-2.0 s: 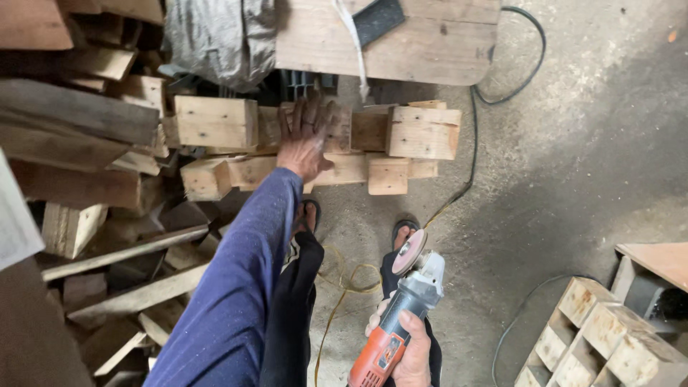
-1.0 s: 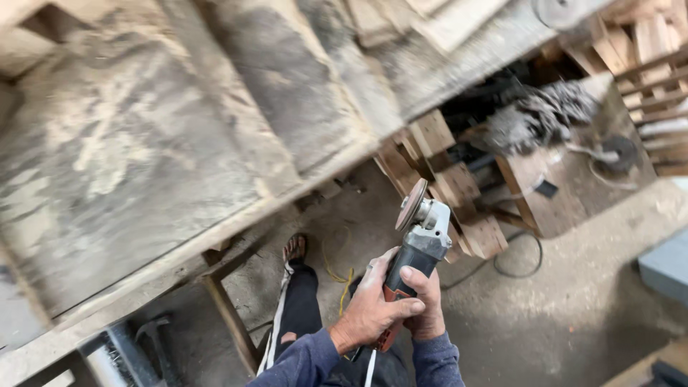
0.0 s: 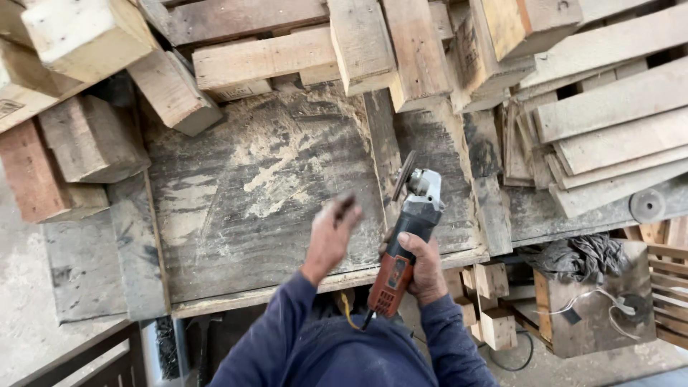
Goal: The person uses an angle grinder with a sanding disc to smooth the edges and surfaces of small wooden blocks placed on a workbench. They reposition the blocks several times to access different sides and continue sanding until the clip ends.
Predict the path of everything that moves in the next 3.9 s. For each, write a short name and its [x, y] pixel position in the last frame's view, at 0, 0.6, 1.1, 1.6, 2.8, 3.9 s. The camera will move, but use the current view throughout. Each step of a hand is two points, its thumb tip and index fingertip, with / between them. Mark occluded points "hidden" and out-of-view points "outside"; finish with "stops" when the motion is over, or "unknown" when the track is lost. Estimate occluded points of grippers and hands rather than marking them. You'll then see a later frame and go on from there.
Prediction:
orange and grey angle grinder: [410, 234] [389, 178] [377, 161] [390, 179] [344, 248] [319, 226]
wooden plank with three attached blocks: [361, 43] [353, 3] [348, 5] [267, 98] [233, 221] [283, 184]
left hand: [359, 207]/[353, 190] outside outside [265, 145]/[229, 115] [265, 255]/[238, 259] [244, 186]/[239, 182]
right hand: [404, 236]/[394, 228] [378, 175]/[372, 178] [364, 158]/[363, 164] [379, 183]/[374, 180] [335, 255]/[335, 233] [299, 230]/[303, 226]

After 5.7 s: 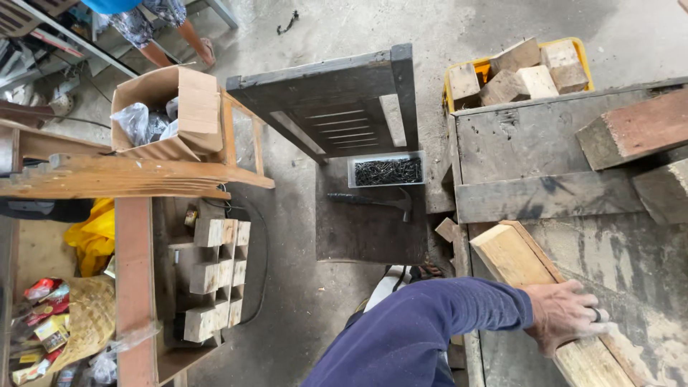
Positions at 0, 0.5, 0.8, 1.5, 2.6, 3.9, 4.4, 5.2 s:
orange and grey angle grinder: hidden outside outside outside outside [542, 358] [535, 367] [497, 283]
wooden plank with three attached blocks: [581, 346] [586, 351] [574, 342] [571, 331] [592, 355] stops
left hand: [548, 346]/[615, 323] [557, 375]/[628, 336] outside outside outside outside/[488, 366] outside/[481, 384] [516, 288]/[517, 296]

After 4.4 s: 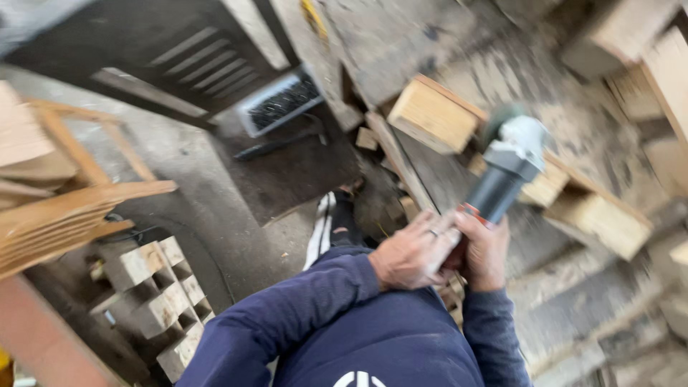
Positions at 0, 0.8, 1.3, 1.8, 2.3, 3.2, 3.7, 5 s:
orange and grey angle grinder: [492, 196] [435, 144] [454, 154] [474, 159] [449, 139] [527, 200] [539, 204] [474, 176]
left hand: [451, 277]/[459, 234] [452, 138]/[454, 147] [471, 147]/[474, 157] [493, 156]/[492, 166] [466, 132]/[469, 143] [548, 198]/[540, 208] [562, 204]/[549, 212] [496, 180]/[489, 181]
right hand: [463, 219]/[468, 212] [414, 184]/[439, 162] [434, 189]/[457, 174] [447, 192]/[471, 182] [431, 173]/[462, 156] [497, 226]/[519, 220] [507, 227]/[529, 222] [447, 215]/[465, 208]

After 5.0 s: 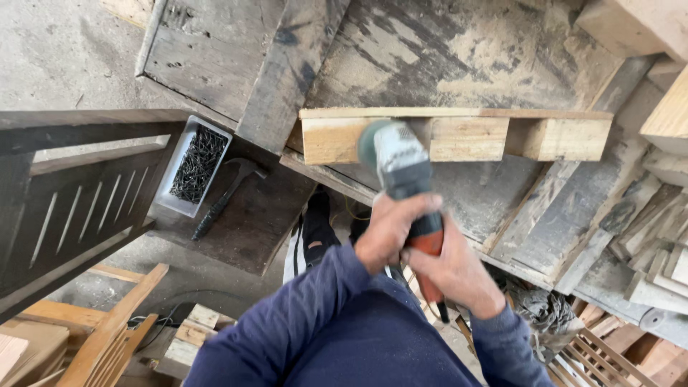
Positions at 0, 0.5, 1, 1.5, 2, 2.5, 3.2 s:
orange and grey angle grinder: [412, 196] [393, 222] [400, 196] [412, 228] [413, 215] [351, 223] [402, 227]
left hand: [434, 201]/[429, 195] [416, 210]/[414, 202] [420, 207]/[416, 200] [433, 222]/[430, 215] [434, 227]/[431, 221] [370, 229]/[372, 217] [422, 234]/[421, 220]
right hand: [405, 255]/[420, 225] [391, 268]/[406, 227] [394, 261]/[407, 230] [404, 275]/[418, 239] [405, 277]/[422, 245] [359, 278]/[376, 224] [396, 277]/[416, 239]

